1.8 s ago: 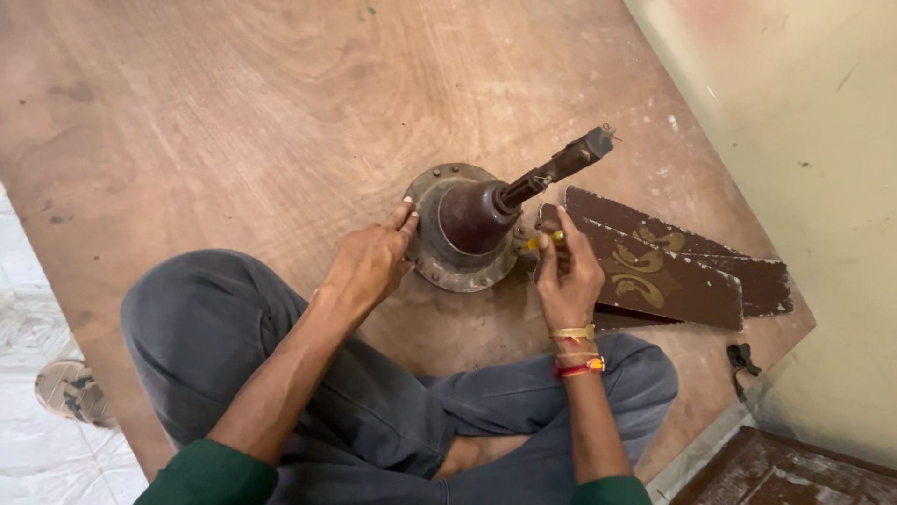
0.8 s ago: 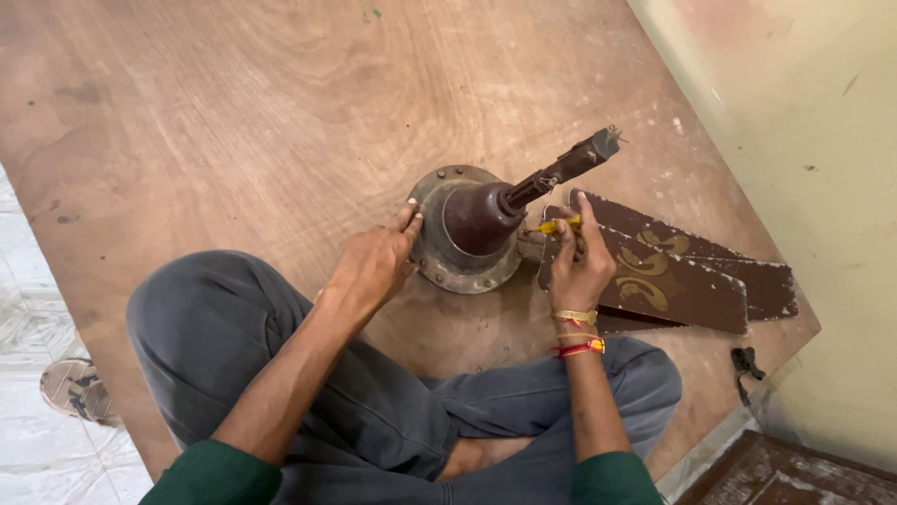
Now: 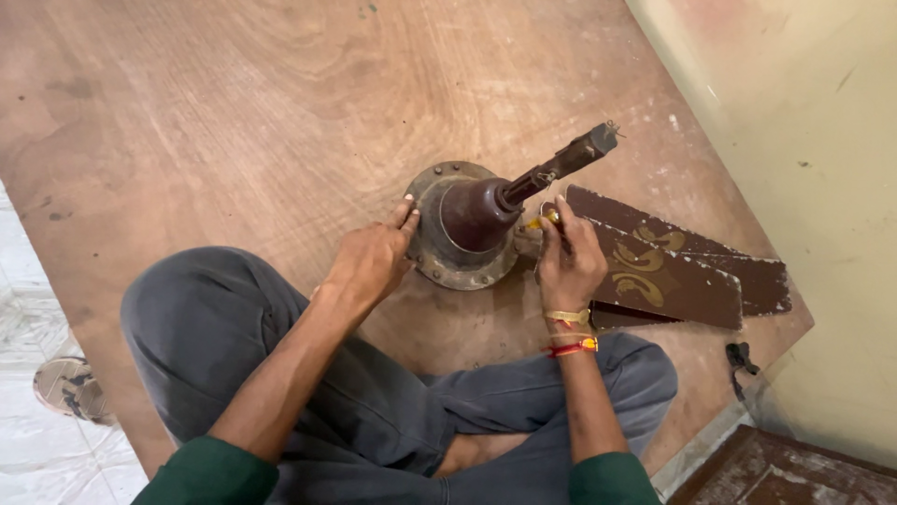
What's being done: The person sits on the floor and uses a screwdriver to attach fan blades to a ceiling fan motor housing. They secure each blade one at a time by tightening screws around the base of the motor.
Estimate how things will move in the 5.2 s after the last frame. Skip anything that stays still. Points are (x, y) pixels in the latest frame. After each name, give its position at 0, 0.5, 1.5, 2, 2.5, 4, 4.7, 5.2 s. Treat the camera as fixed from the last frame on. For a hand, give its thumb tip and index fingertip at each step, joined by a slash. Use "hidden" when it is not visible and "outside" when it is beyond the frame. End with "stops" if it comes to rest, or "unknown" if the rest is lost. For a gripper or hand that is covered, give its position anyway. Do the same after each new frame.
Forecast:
left hand: (405, 264)/(414, 210) (406, 264)/(412, 210) (406, 266)/(412, 211) (405, 270)/(411, 212) (407, 269)/(413, 213) (402, 267)/(410, 210) (429, 273)/(395, 185) (425, 274)/(392, 185)
right hand: (546, 218)/(560, 192) (553, 208)/(570, 187) (552, 208)/(567, 192) (544, 211)/(553, 184) (545, 210)/(564, 184) (544, 196)/(568, 215) (553, 228)/(547, 229) (533, 229)/(549, 224)

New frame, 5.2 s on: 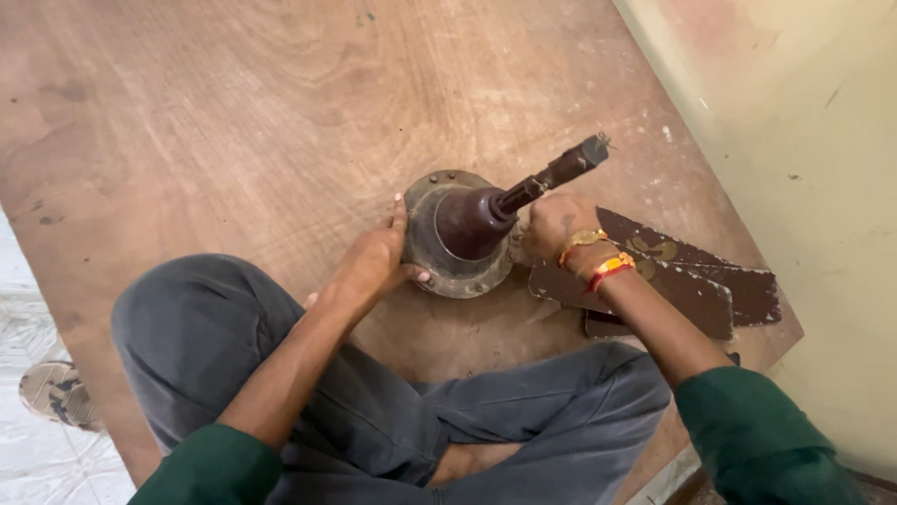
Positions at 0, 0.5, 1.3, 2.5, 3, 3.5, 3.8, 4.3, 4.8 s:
yellow screwdriver: (542, 228) (541, 227) (539, 257) hidden hidden (523, 252) (549, 256) (543, 253) (537, 255)
left hand: (424, 278)/(391, 189) (421, 277)/(390, 186) (410, 254)/(399, 210) stops
right hand: (532, 233)/(548, 229) (538, 230)/(546, 228) (536, 261)/(537, 253) (523, 264)/(529, 265) (524, 253)/(545, 246) (546, 269)/(536, 256) (562, 252)/(580, 232) (555, 254)/(565, 240) (549, 258)/(555, 244)

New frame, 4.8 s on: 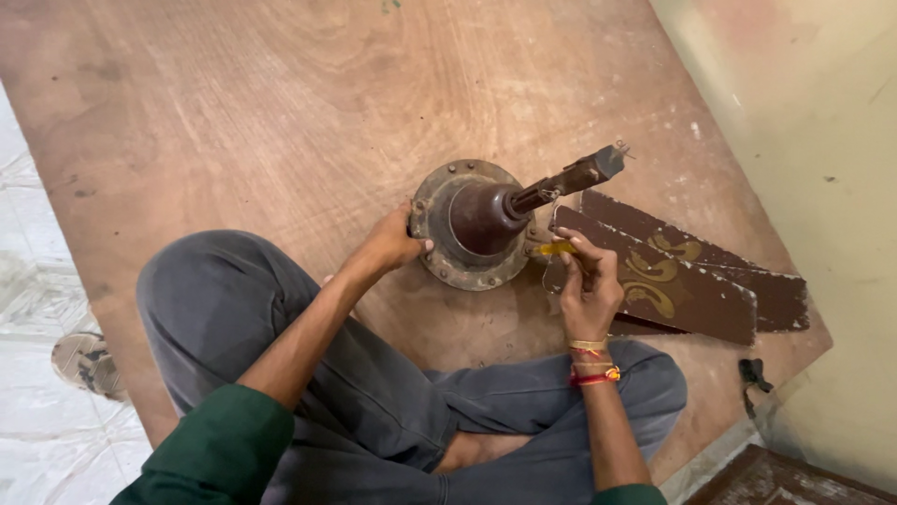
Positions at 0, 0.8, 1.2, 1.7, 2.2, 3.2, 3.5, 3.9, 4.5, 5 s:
yellow screwdriver: (555, 248) (543, 243) (555, 249) (570, 233) (558, 231) (552, 227) (552, 224) (568, 236) (554, 357) hidden
brown fan blade with gold motif: (656, 285) (656, 285) (656, 285) (656, 285) (656, 285) (656, 285) (656, 285) (656, 285) (656, 285) (646, 193)
left hand: (430, 242)/(420, 207) (426, 244)/(418, 207) (423, 245)/(417, 212) (423, 244)/(419, 208) (424, 245)/(422, 209) (424, 245)/(419, 207) (424, 246)/(420, 210) (422, 249)/(420, 216) (424, 249)/(417, 217) (446, 278)/(439, 273)
right hand: (568, 252)/(574, 238) (552, 239)/(560, 234) (567, 249)/(582, 246) (584, 237)/(594, 222) (573, 234)/(577, 220) (569, 222)/(574, 213) (566, 216)/(574, 208) (587, 226)/(603, 229) (566, 300)/(554, 304) (536, 264)/(536, 253)

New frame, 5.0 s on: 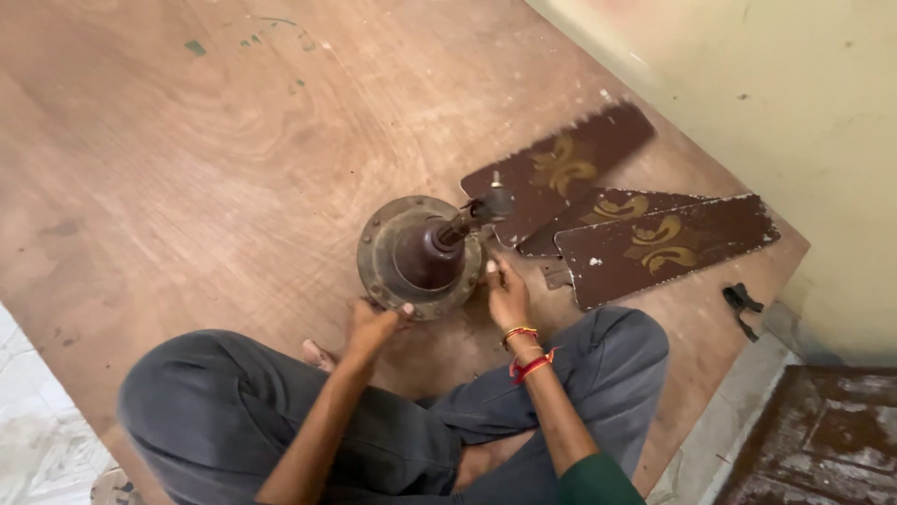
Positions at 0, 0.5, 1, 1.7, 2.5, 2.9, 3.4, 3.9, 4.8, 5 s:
yellow screwdriver: hidden hidden hidden hidden (515, 269) (513, 274) (489, 255) (479, 257) (479, 253) (477, 247)
brown fan blade with gold motif: (562, 168) (414, 97) (406, 94) (264, 154) (236, 162) (313, 114) (323, 112) stops
left hand: (407, 305)/(403, 302) (456, 305)/(458, 322) (380, 276)/(335, 262) (382, 297)/(365, 277) (377, 302)/(357, 281) (356, 280)/(343, 250) stops
right hand: (492, 265)/(493, 254) (473, 284)/(465, 295) (459, 297)/(462, 313) (489, 254)/(485, 273) (516, 248)/(519, 236) (525, 258)/(525, 246) (500, 252)/(503, 231) (487, 253)/(492, 232) (481, 250)/(490, 227) (487, 245)/(488, 225)

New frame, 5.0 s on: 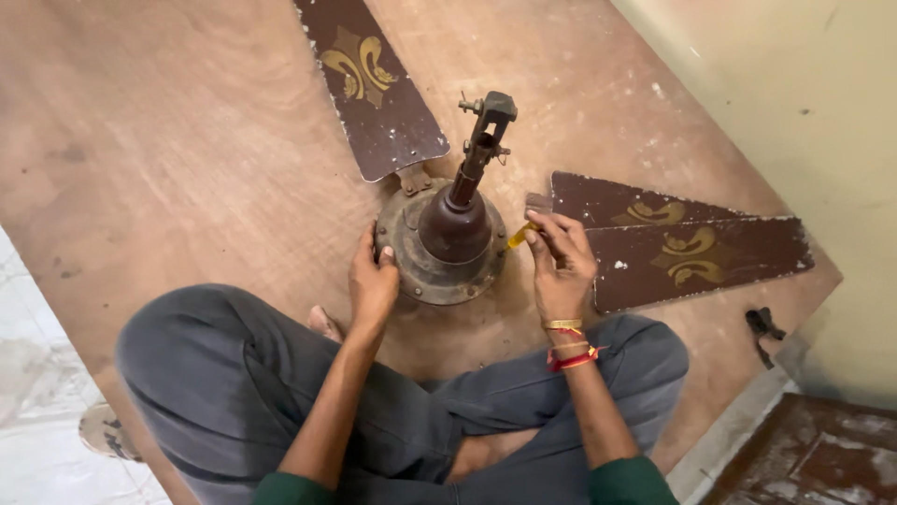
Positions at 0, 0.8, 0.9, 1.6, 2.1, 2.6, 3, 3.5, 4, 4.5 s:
yellow screwdriver: (520, 236) (543, 241) (538, 242) (542, 252) (538, 245) (533, 240) (523, 243) (527, 238) (519, 239) (542, 224)
left hand: (387, 248)/(372, 219) (298, 228)/(300, 190) (306, 220)/(305, 188) (258, 187)/(242, 164) (245, 178)/(231, 188) (258, 200)/(253, 184) (386, 281)/(405, 194) (379, 273)/(402, 207) (373, 266)/(392, 208) (372, 267)/(392, 212)
right hand: (531, 235)/(536, 214) (549, 240)/(557, 222) (544, 242)/(555, 224) (536, 252)/(556, 234) (539, 253)/(553, 231) (535, 245)/(547, 220) (530, 249)/(537, 228) (526, 242)/(538, 218) (527, 236)/(525, 212) (545, 223)/(561, 198)

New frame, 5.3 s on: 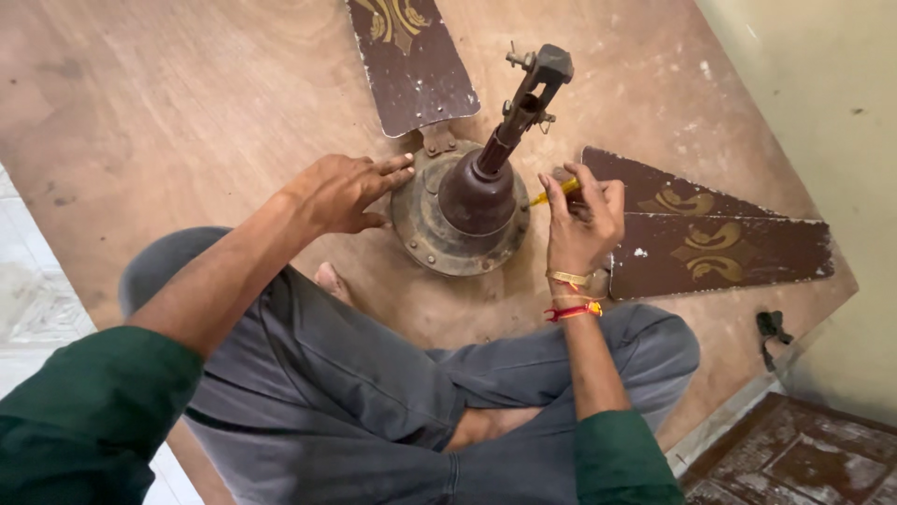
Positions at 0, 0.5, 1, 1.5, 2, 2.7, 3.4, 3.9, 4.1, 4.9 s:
yellow screwdriver: (555, 192) (536, 196) (550, 194) (547, 197) (545, 195) (546, 192) (544, 188) (547, 189) (545, 191) (556, 193)
right hand: (546, 176)/(571, 160) (549, 187)/(554, 162) (553, 189)/(563, 163) (549, 185)/(558, 165) (555, 183)/(560, 167) (558, 185)/(564, 161) (551, 190)/(559, 159) (549, 190)/(558, 159) (541, 186)/(554, 159) (566, 188)/(572, 163)

